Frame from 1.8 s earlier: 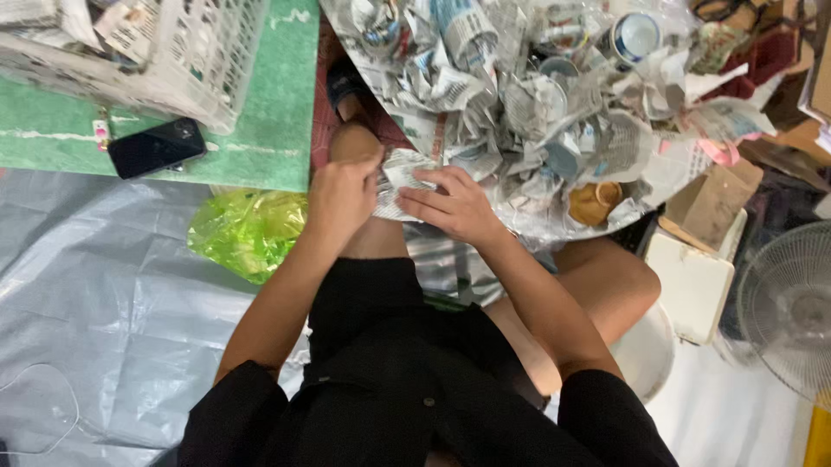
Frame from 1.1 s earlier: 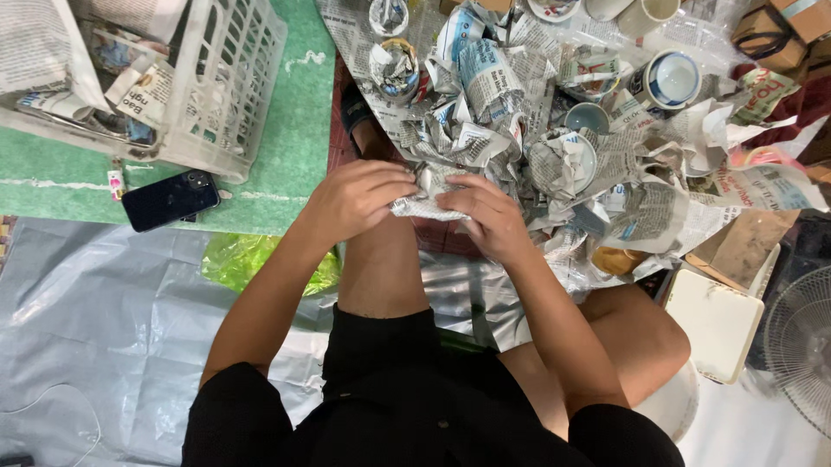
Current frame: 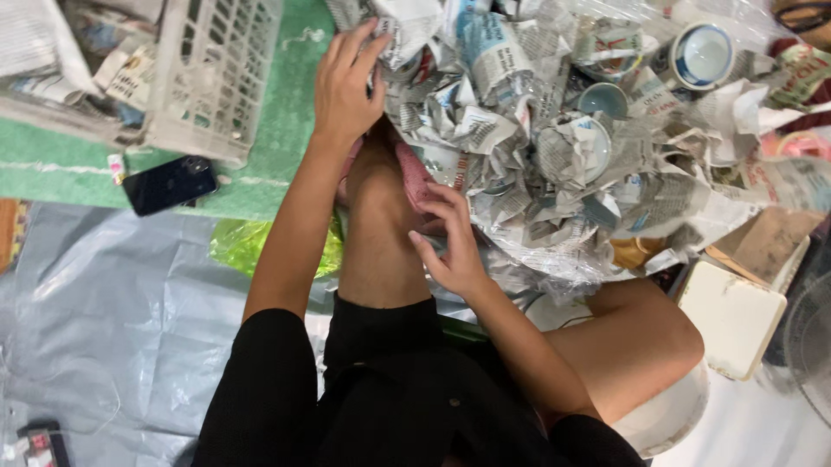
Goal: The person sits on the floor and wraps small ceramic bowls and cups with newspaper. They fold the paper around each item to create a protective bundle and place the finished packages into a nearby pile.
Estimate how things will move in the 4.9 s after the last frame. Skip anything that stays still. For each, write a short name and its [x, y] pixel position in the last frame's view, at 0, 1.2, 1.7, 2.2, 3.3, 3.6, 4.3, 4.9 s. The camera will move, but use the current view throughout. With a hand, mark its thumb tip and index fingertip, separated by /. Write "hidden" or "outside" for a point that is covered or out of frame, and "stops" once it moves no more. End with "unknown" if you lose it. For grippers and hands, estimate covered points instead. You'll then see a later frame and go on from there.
newspaper sheet with red masthead: hidden [69, 52] [224, 191] [457, 318] [459, 311] [442, 319] [416, 320] [445, 298]
left hand: [375, 72]/[384, 36] [106, 86]/[103, 78] [139, 196]/[120, 200] [453, 277]/[456, 266] [433, 260]/[434, 238] [439, 240]/[462, 238] [295, 335]/[336, 321] [448, 364]/[452, 332]
right hand: [414, 235]/[423, 205] [283, 317]/[270, 279] [372, 290]/[380, 249] [478, 352]/[486, 290] [506, 347]/[510, 318] [458, 375]/[479, 335] [519, 305]/[535, 295] [458, 391]/[492, 317]

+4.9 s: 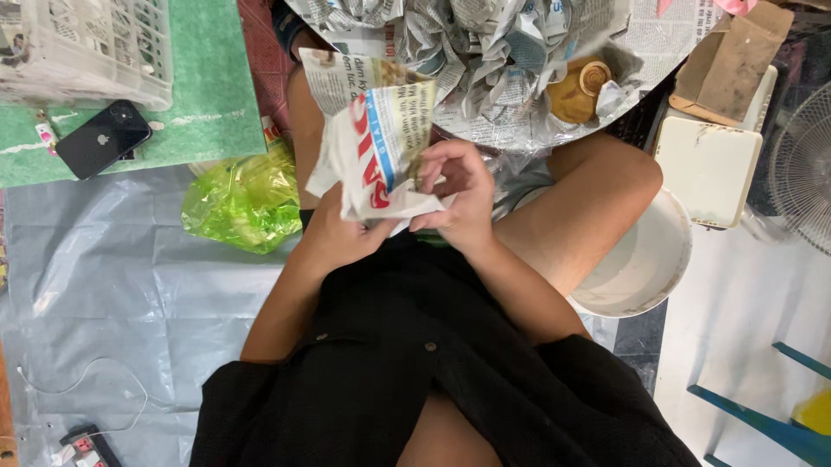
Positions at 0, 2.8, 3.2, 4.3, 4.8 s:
newspaper sheet with red masthead: [374, 140] [337, 151] [318, 142] [331, 157] [323, 162]
small brown cup with white interior: hidden hidden [327, 140] [332, 162] hidden
left hand: [400, 213]/[392, 176] [390, 164]/[383, 137] [410, 226]/[392, 181] [252, 130]/[239, 127] [304, 195]/[307, 180]

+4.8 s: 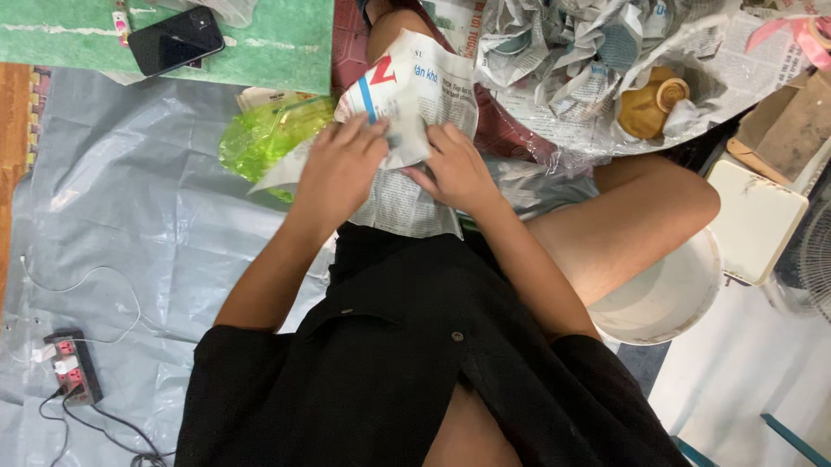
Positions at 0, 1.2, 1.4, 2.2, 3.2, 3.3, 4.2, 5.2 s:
newspaper sheet with red masthead: [396, 136] [414, 134] [414, 132] [401, 100] [422, 110] [428, 109] [384, 132] [517, 6]
left hand: [371, 163]/[378, 150] [403, 171]/[405, 145] [403, 175]/[402, 147] [402, 160]/[391, 144] [401, 140]/[390, 114] [401, 143]/[390, 116] [368, 137]/[366, 115] [425, 157]/[420, 128]
right hand: [406, 178]/[417, 155] [402, 190]/[420, 164] [427, 192]/[420, 162] [401, 132]/[405, 100] [454, 101]/[453, 89] [457, 100]/[460, 85] [400, 183]/[389, 145] [504, 64]/[503, 32]

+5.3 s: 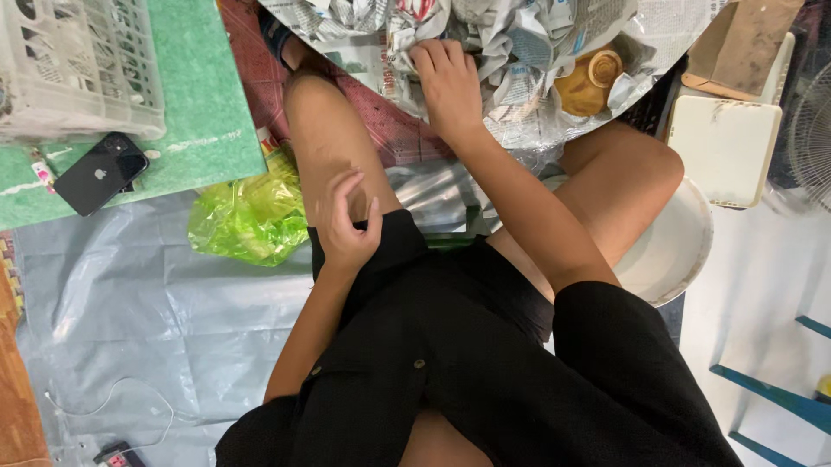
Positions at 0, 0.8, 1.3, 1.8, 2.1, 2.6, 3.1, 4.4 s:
newspaper sheet with blue lettering: hidden hidden hidden hidden hidden outside [383, 157] [435, 150]
left hand: [373, 198]/[359, 174] [374, 198]/[367, 178] [266, 173]/[258, 156] [28, 13]/[20, 18] [71, 16]/[60, 17] outside [395, 220]/[385, 207] [433, 185]/[420, 129]
right hand: [427, 82]/[414, 52] [414, 100]/[413, 59] [321, 189]/[299, 151] [260, 237]/[237, 200] [259, 246]/[238, 208] [285, 259]/[263, 220] [422, 179]/[402, 147] [444, 161]/[434, 167]

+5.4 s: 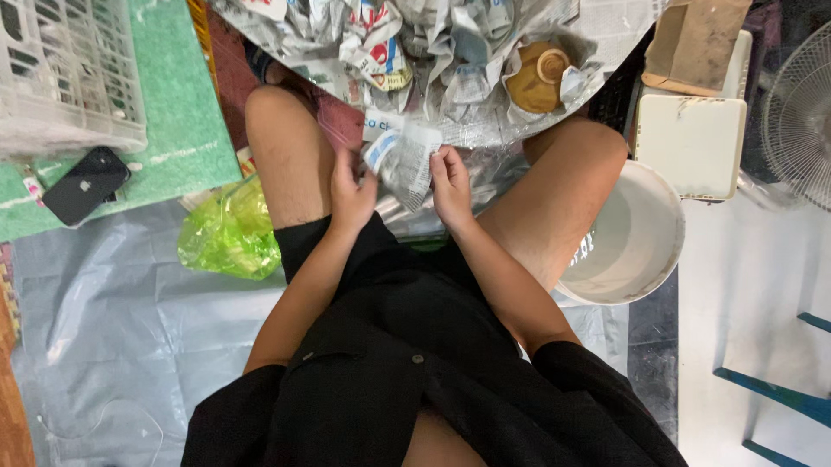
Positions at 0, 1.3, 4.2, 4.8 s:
newspaper sheet with blue lettering: [401, 156] [356, 185] [310, 138] [289, 123]
left hand: [376, 161]/[365, 146] [341, 200]/[334, 186] [369, 188]/[354, 155] [258, 178]/[229, 169]

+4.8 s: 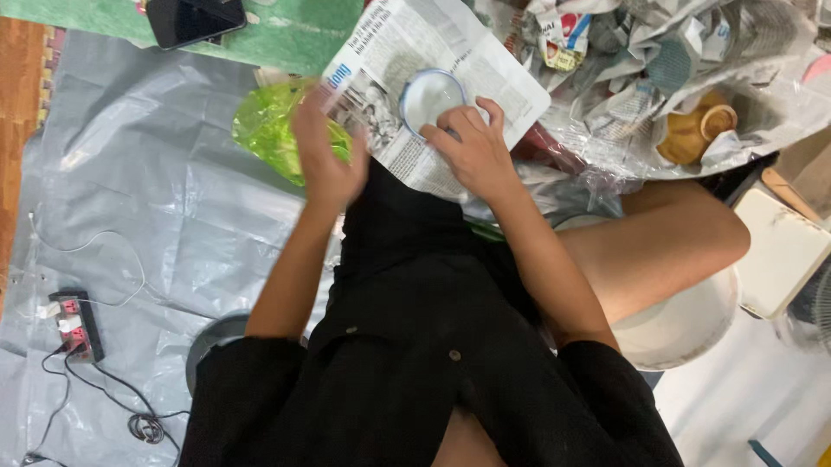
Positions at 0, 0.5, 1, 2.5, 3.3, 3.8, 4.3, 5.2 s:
newspaper sheet with blue lettering: [428, 91] [419, 125] [412, 123] [440, 112] [449, 123] [416, 150] [391, 149] [572, 33]
small white cup with blue rim: [432, 102] [434, 117] [433, 125] [431, 134] hidden hidden hidden hidden
left hand: [372, 130]/[348, 107] [348, 150]/[342, 156] [410, 181]/[417, 146] [420, 138]/[399, 80] [426, 168]/[429, 143] [407, 179]/[412, 145] [394, 148]/[386, 123] [490, 142]/[495, 106]
right hand: [439, 143]/[426, 133] [447, 154]/[429, 147] [441, 174]/[437, 167] [431, 140]/[446, 107] [478, 107]/[477, 93] [432, 185]/[420, 140] [405, 186]/[405, 152] [559, 95]/[577, 63]

